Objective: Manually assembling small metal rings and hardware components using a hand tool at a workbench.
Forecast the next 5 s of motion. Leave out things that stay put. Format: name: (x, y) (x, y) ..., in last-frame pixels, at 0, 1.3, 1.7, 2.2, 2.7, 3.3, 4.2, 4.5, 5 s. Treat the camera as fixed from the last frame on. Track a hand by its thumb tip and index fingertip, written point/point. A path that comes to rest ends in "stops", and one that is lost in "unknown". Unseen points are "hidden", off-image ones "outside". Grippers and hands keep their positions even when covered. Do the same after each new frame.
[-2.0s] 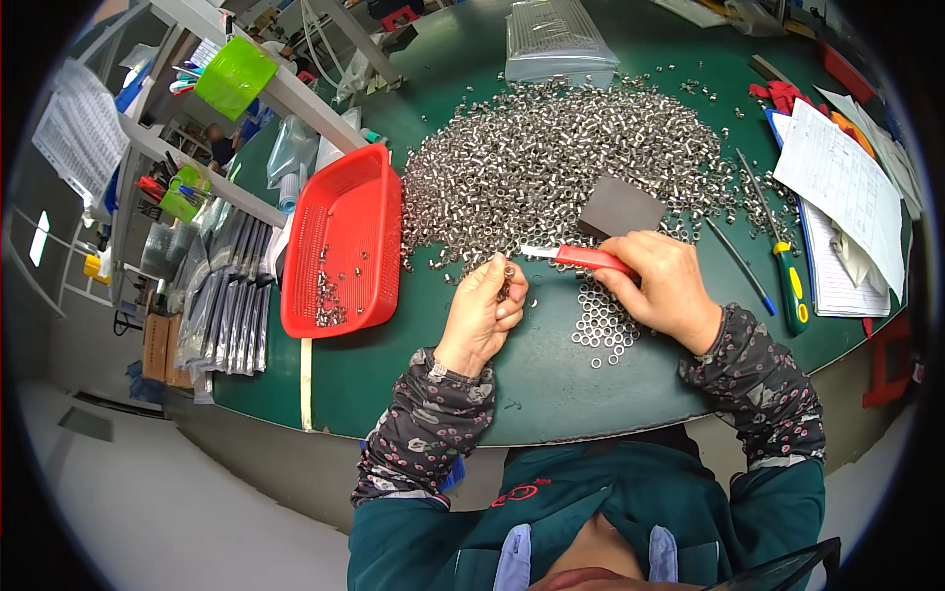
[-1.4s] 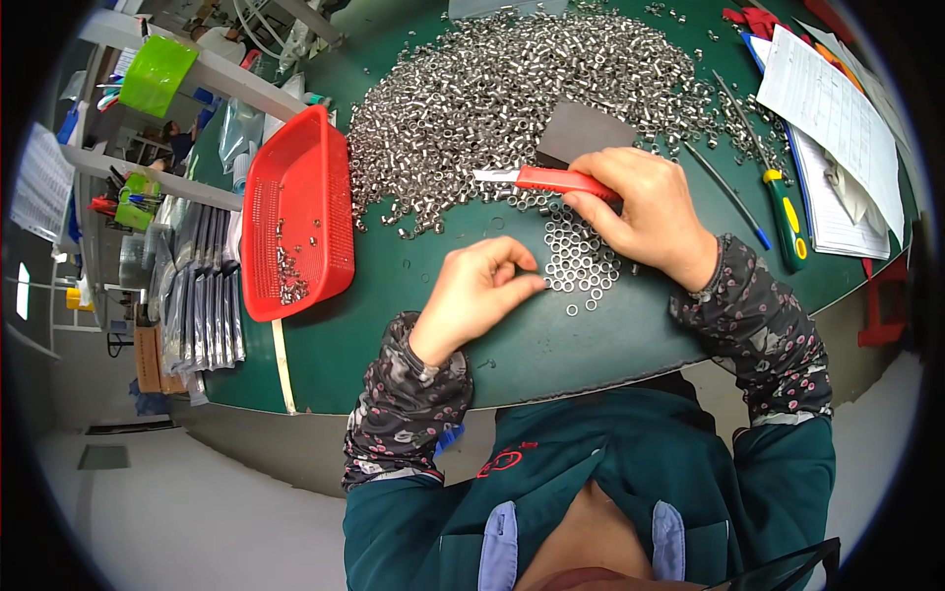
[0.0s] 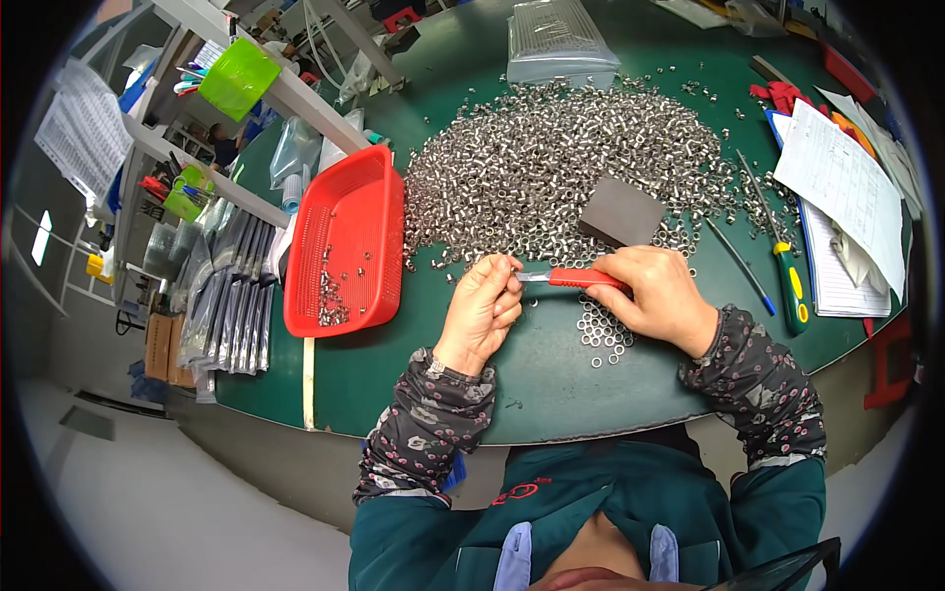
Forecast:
red utility knife: (576, 276) (579, 281) (578, 282) (581, 264) (576, 275) (632, 227) (590, 316) (566, 348) (568, 342)
dark gray sanding block: (622, 213) (622, 213) (622, 213) (622, 213) (622, 213) (618, 210) (560, 261) (542, 289) (550, 284)
handful of small metal rings: (512, 276) (525, 297) (520, 285) (513, 270) (517, 273) (507, 266) hidden hidden hidden
left hand: (497, 258)/(513, 266) (520, 275)/(518, 297) (528, 281)/(522, 302) (502, 264)/(508, 258) (503, 268)/(510, 261) (494, 256)/(507, 254) (527, 269)/(532, 269) (533, 268)/(539, 265) (548, 255)/(556, 247)
right hand: (593, 293)/(604, 279) (605, 291)/(610, 269) (608, 285)/(605, 258) (601, 279)/(609, 262) (593, 290)/(601, 280) (647, 219)/(657, 211) (591, 298)/(567, 237) (576, 311)/(551, 253) (572, 324)/(550, 266)

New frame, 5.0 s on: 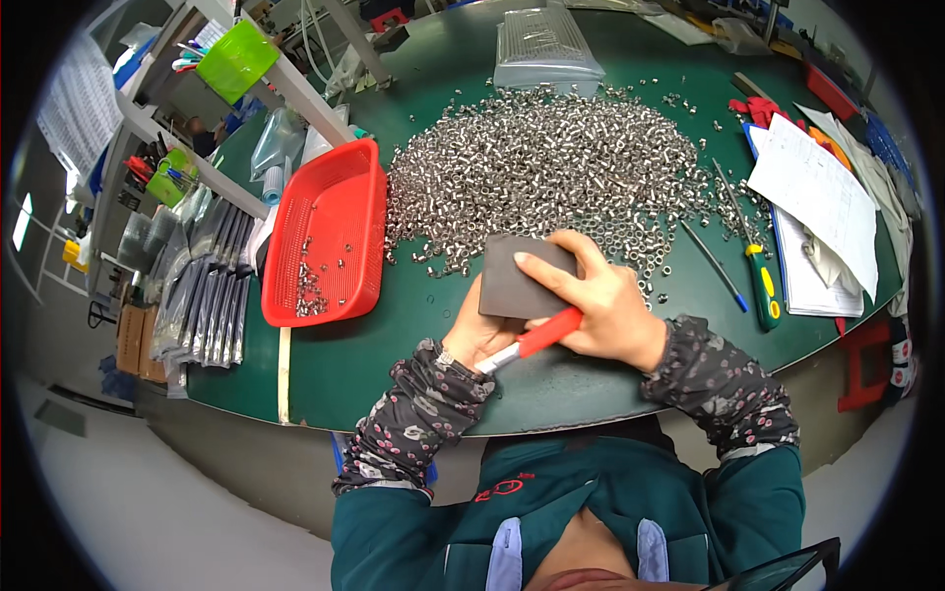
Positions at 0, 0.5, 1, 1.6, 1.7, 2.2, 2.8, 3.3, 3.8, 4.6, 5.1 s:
red utility knife: (542, 337) (590, 224) (586, 228) (585, 230) (585, 230) (584, 231) (582, 240) (568, 267) (581, 239) (598, 217) (609, 214)
dark gray sanding block: (526, 278) (584, 194) (587, 201) (591, 205) stops
handful of small metal rings: hidden (504, 272) (498, 276) (494, 279) (493, 279) (491, 282) (489, 282) (499, 276) (488, 287) (501, 296) (486, 274)
left hand: (521, 254)/(528, 246) (500, 260)/(508, 263) (492, 262)/(507, 262) (486, 257)/(507, 259) (484, 258)/(505, 260) (482, 257)/(503, 260) (481, 255)/(498, 265) (485, 256)/(498, 267) (483, 257)/(494, 273) (529, 296)/(531, 293) (481, 261)/(492, 250)
right hand: (545, 319)/(524, 262) (583, 233)/(596, 180) (585, 240)/(595, 189) (588, 242)/(594, 192) (588, 243)/(594, 192) (589, 244)/(592, 193) (594, 249)/(597, 200) (574, 288)/(603, 272) (580, 261)/(614, 251) (602, 232)/(622, 228) (616, 223)/(620, 202)

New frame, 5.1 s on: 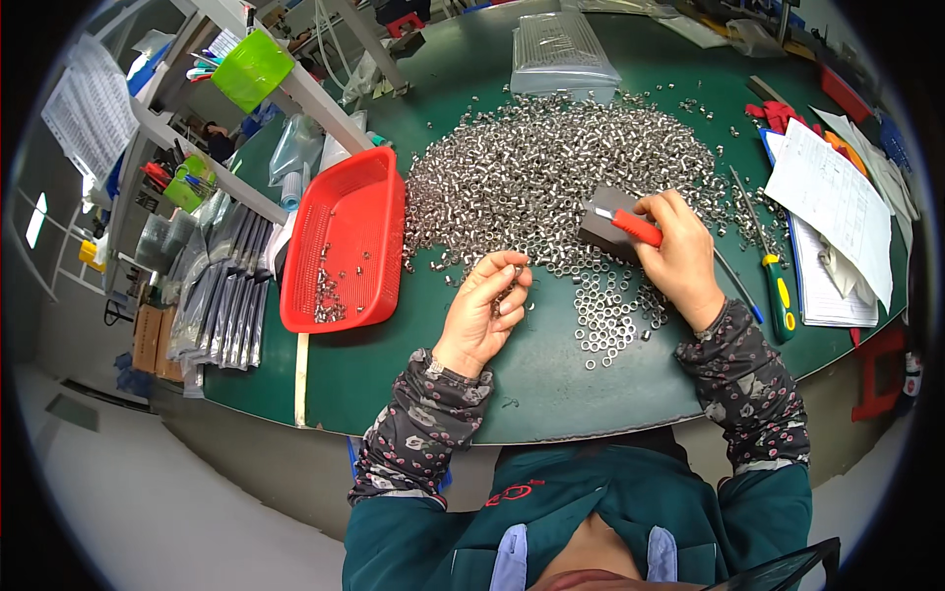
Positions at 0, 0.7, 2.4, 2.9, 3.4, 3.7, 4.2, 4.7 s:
red utility knife: (632, 225) (581, 280) (574, 286) (582, 274) (580, 281) (579, 285) (576, 280) (584, 263)
left hand: (506, 267)/(517, 257) (515, 272)/(523, 263) (517, 270)/(522, 292) (504, 266)/(517, 274) (518, 274)/(517, 262) stops
right hand: (639, 234)/(643, 212) (589, 293)/(597, 286) (593, 300)/(601, 282) (597, 289)/(603, 266) (587, 295)/(600, 290) (588, 299)/(596, 291) (591, 295)/(602, 283) (597, 281)/(611, 269)

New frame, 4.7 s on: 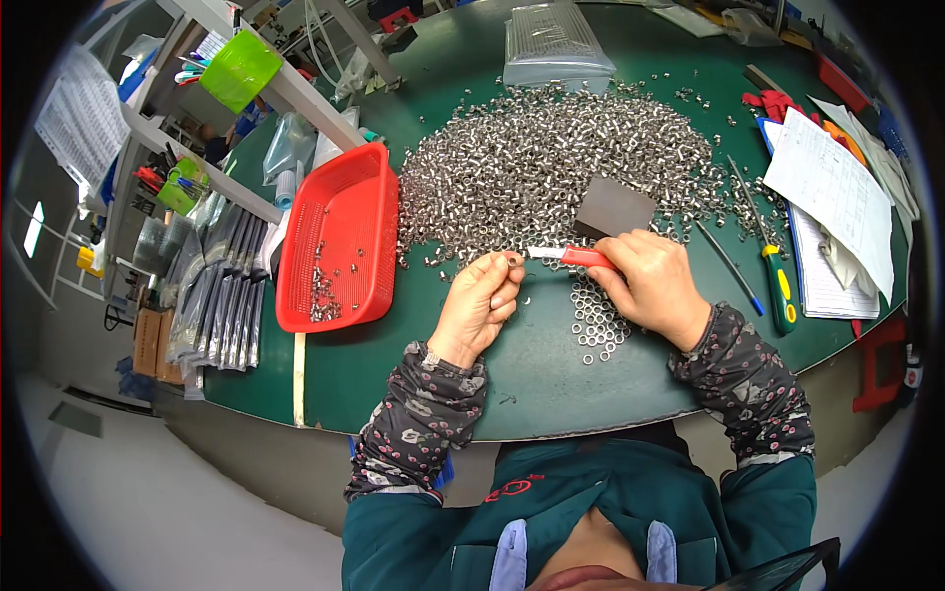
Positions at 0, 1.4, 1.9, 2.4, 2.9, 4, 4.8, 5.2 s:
red utility knife: (580, 256) (584, 247) (586, 254) (575, 273) (577, 272) (578, 267) (569, 281) (568, 280)
handful of small metal rings: (512, 264) hidden (503, 299) (514, 272) (515, 270) (494, 287) (514, 281) (514, 282)
left hand: (500, 257)/(516, 260) (567, 343)/(565, 323) (516, 274)/(519, 276) (500, 260)/(514, 260) (499, 260)/(514, 260) (484, 250)/(506, 267) (507, 263)/(515, 274) (507, 261)/(516, 276)
right hand: (594, 273)/(608, 261) (600, 263)/(611, 251) (598, 268)/(613, 261) (585, 288)/(600, 280) (586, 286)/(603, 279) (592, 282)/(607, 273) (583, 294)/(596, 285) (582, 295)/(596, 283)

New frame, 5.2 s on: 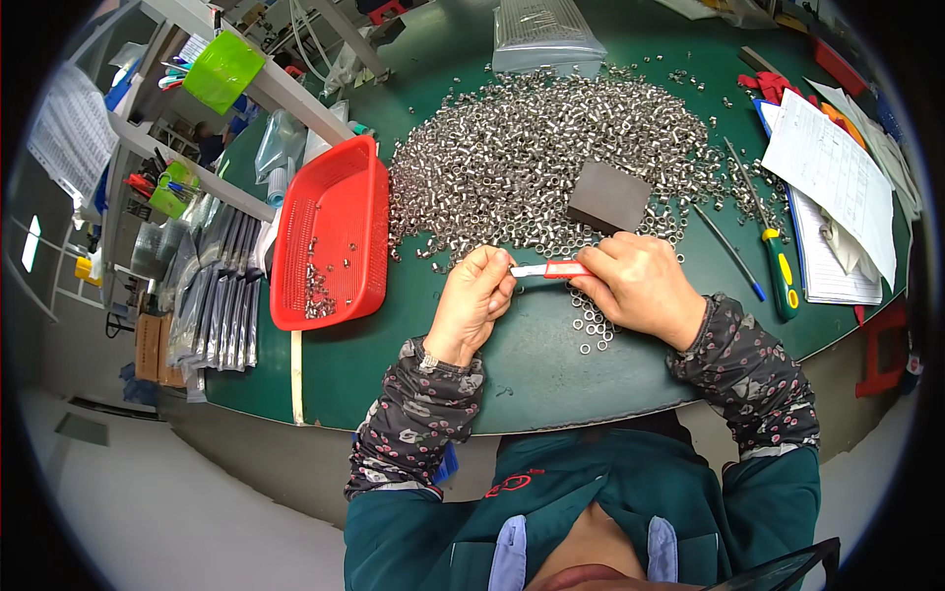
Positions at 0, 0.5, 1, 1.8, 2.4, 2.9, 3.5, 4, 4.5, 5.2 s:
red utility knife: (563, 269) (560, 272) (562, 277) (566, 261) (567, 267) (565, 264) (565, 263) (571, 250) (568, 275) (567, 260)
handful of small metal rings: (508, 272) (506, 278) (512, 291) (508, 269) (511, 267) (509, 267) (511, 268) (502, 263) (491, 269) (490, 271)
left hand: (499, 250)/(510, 266) (502, 248)/(506, 275) (516, 264)/(506, 291) (500, 252)/(509, 267) (498, 253)/(508, 252) (499, 254)/(510, 259) (500, 254)/(512, 264) (492, 246)/(508, 265) (481, 242)/(498, 259) (483, 244)/(501, 255)
right hand: (577, 283)/(591, 270) (578, 284)/(594, 272) (585, 287)/(588, 265) (586, 274)/(590, 250) (577, 281)/(586, 271) (579, 278)/(590, 265) (584, 278)/(592, 261) (590, 266)/(599, 248) (595, 275)/(590, 258) (591, 272)/(590, 251)

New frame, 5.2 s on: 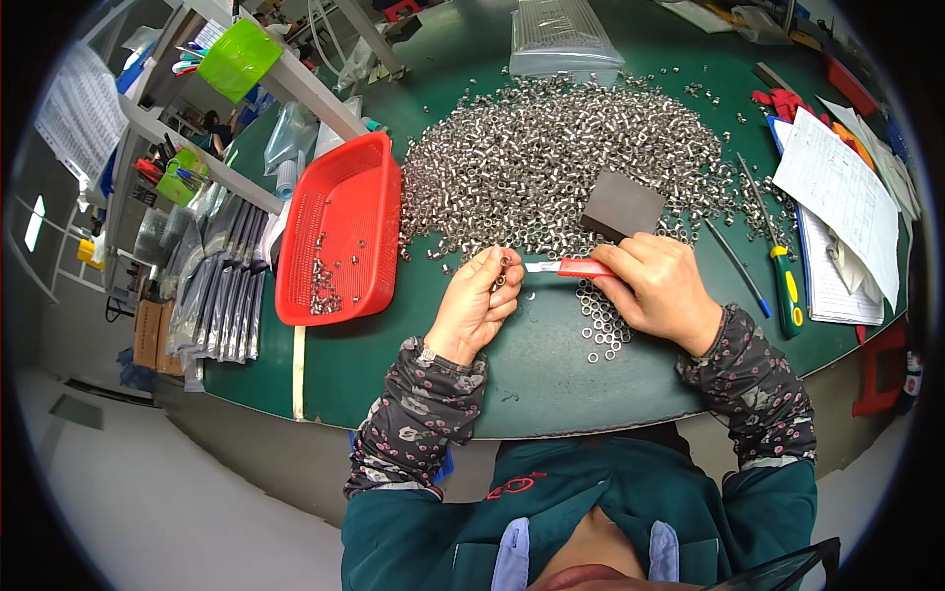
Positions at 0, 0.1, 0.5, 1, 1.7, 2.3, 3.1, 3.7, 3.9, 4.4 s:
handful of small metal rings: (501, 275) (501, 275) (512, 263) (516, 267) (519, 265) (518, 266) (514, 259) (497, 276) (485, 279) (482, 276)
left hand: (495, 248)/(512, 259) (496, 249)/(514, 258) (499, 249)/(519, 253) (505, 251)/(518, 257) (509, 254)/(520, 255) (507, 253)/(516, 254) (502, 252)/(517, 247) (471, 240)/(504, 250) (433, 237)/(483, 245) (422, 241)/(486, 234)

